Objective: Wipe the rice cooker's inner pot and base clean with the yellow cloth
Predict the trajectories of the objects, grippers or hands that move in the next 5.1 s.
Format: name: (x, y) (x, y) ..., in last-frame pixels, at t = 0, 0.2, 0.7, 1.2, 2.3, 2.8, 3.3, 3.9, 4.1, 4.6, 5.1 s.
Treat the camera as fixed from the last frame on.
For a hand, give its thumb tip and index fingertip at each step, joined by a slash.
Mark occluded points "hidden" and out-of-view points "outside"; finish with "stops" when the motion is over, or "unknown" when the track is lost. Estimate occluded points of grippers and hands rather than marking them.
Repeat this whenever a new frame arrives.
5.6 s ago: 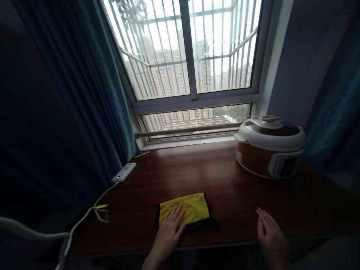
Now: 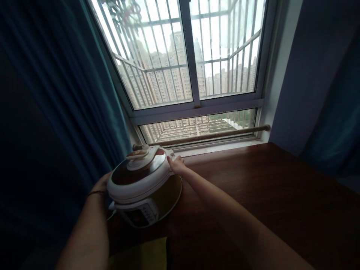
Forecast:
right hand: (166, 156)/(179, 157) (168, 155)/(179, 156) (217, 206)/(218, 194) (251, 213)/(252, 201) (253, 210)/(252, 202) (251, 211)/(246, 209) (229, 207)/(230, 223) (229, 204)/(228, 218) (227, 206)/(229, 220) stops

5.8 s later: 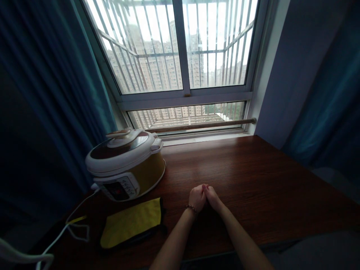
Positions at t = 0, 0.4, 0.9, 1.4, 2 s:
yellow cloth with black edging: (132, 223) (132, 223) (132, 223) (133, 225) (195, 224)
left hand: (207, 187)/(209, 192) (206, 187)/(209, 192) (202, 186)/(204, 185) (153, 217)/(152, 207) (185, 224)/(189, 210)
right hand: (203, 185)/(203, 198) (202, 185)/(202, 199) (208, 181)/(202, 197) (200, 187)/(199, 195) (207, 224)/(208, 207)

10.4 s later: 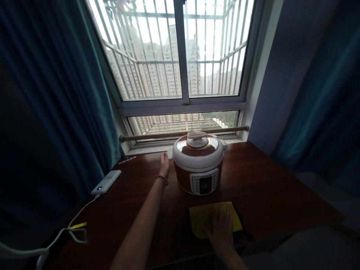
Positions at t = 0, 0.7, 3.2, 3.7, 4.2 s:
right hand: (205, 225)/(214, 210) (217, 225)/(210, 210) unknown

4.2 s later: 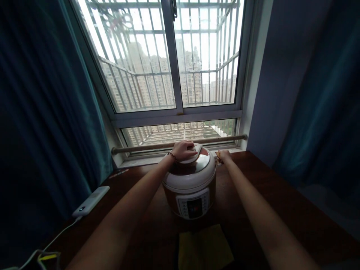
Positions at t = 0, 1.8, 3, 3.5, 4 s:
round white-rimmed cooker lid: (190, 166) hidden (116, 231) (123, 218) (125, 217)

